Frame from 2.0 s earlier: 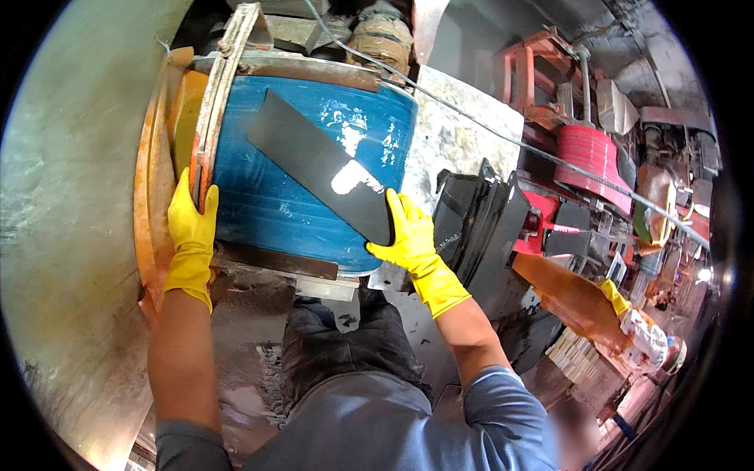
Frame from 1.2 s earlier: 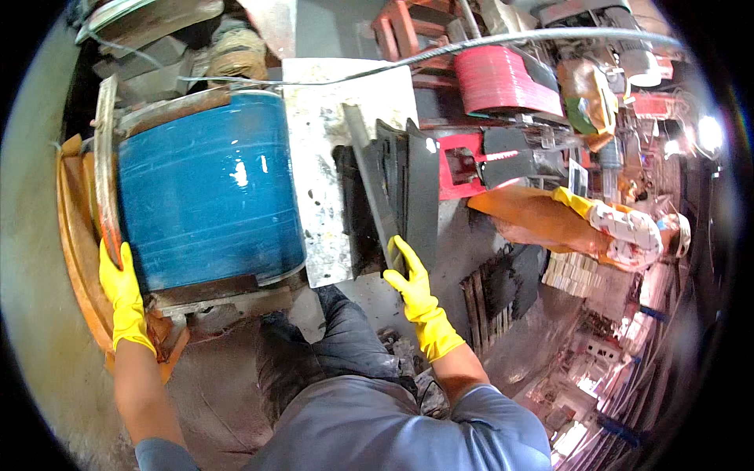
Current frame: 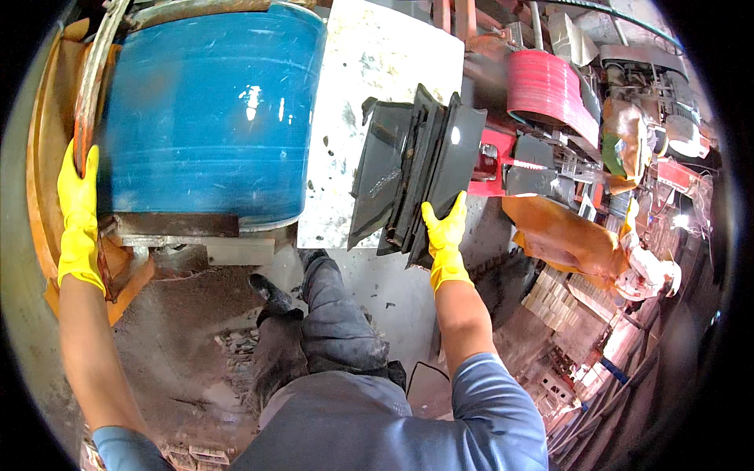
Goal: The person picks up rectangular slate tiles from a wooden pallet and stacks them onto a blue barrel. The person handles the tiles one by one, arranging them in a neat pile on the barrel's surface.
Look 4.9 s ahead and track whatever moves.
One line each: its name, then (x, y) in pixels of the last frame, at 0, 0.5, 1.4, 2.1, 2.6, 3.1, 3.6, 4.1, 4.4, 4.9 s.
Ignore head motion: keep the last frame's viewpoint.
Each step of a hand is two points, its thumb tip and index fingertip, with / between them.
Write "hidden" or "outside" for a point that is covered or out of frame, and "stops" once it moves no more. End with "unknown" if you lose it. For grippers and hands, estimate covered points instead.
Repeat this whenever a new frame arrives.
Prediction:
long dark slate tile: (456, 171) (448, 191) hidden hidden hidden hidden hidden hidden hidden hidden
left hand: (93, 148)/(76, 139) (197, 306)/(179, 283) (205, 419)/(204, 418) (141, 383)/(146, 382) (115, 375)/(118, 374) (84, 360)/(87, 358) (70, 352)/(74, 351) (62, 343)/(69, 345) (42, 339)/(48, 340) unknown
right hand: (424, 207)/(465, 192) (378, 243)/(401, 222) unknown

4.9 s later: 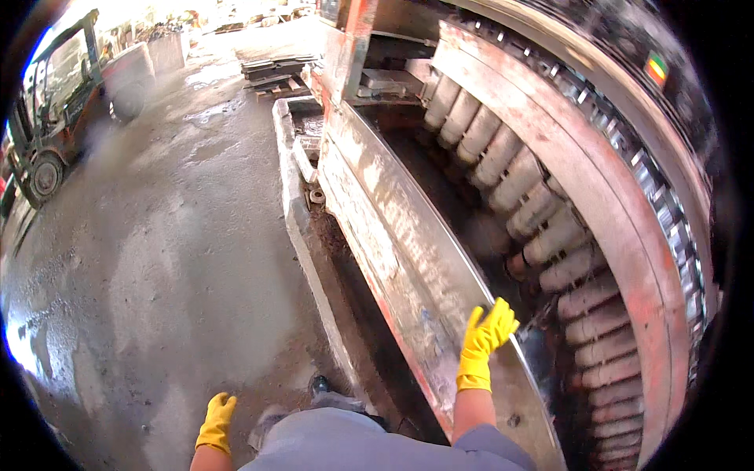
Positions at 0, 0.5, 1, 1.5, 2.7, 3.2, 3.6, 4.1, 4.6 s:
left hand: (236, 399)/(228, 394) (228, 376)/(225, 384) (203, 202)/(198, 206) (191, 196)/(187, 205) (227, 105)/(224, 110) (247, 82)/(243, 86) (271, 73)/(269, 77) (249, 79)/(245, 83) (240, 85)/(235, 89)
right hand: (483, 311)/(504, 300) (406, 179)/(425, 172) (422, 190)/(439, 184) (291, 172)/(302, 177) (321, 100)/(325, 111) (323, 102)/(329, 105) (319, 99)/(323, 104) (320, 89)/(325, 93) (330, 94)/(336, 97)

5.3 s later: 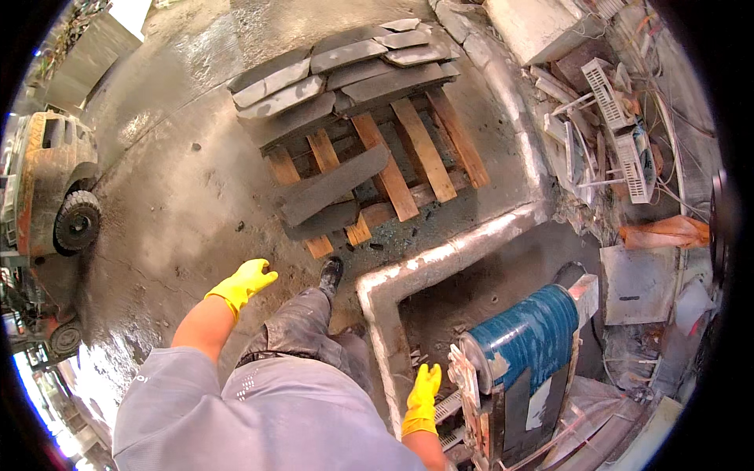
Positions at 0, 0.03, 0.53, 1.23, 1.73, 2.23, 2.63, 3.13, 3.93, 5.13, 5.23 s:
gray slate tile with pointed end: (295, 121) (295, 121) (295, 121) (295, 121) (303, 119) (305, 123) (309, 141) (311, 140) (297, 144) (305, 152) (304, 155)
short dark slate tile: (324, 220) (324, 220) (324, 220) (324, 220) (324, 220) (324, 220) (324, 220) (324, 220) (324, 220) (336, 231) (335, 228)
left hand: (276, 278)/(266, 265) (273, 275)/(263, 262) (255, 292)/(245, 280) (238, 172)/(235, 159) (293, 129)/(300, 113) (293, 130)/(300, 116) (294, 160)/(302, 145) (296, 166)/(302, 142) (283, 162)/(290, 137) (282, 181)/(282, 145) (282, 180)/(282, 144)
right hand: (423, 365)/(435, 362) (417, 363)/(428, 361) (417, 339)/(419, 338) (304, 241)/(306, 245) (314, 141)/(306, 140) (316, 141)/(304, 137) (318, 165)/(309, 161) (303, 185)/(305, 187) (301, 233)/(307, 232) (342, 225)/(350, 237) (337, 222)/(347, 234)

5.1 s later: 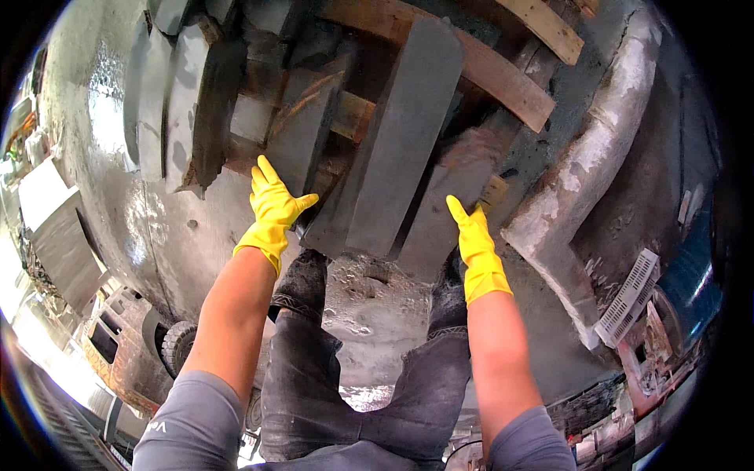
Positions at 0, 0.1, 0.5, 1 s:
gray slate tile with pointed end: (298, 135) (301, 142) (291, 152) (278, 223)
left hand: (311, 198)/(259, 155) (308, 197)/(257, 156) (291, 220)/(252, 169) (292, 374)/(355, 370)
right hand: (449, 198)/(464, 192) (439, 197)/(458, 191) (442, 242)/(463, 224) (359, 398)/(392, 351)

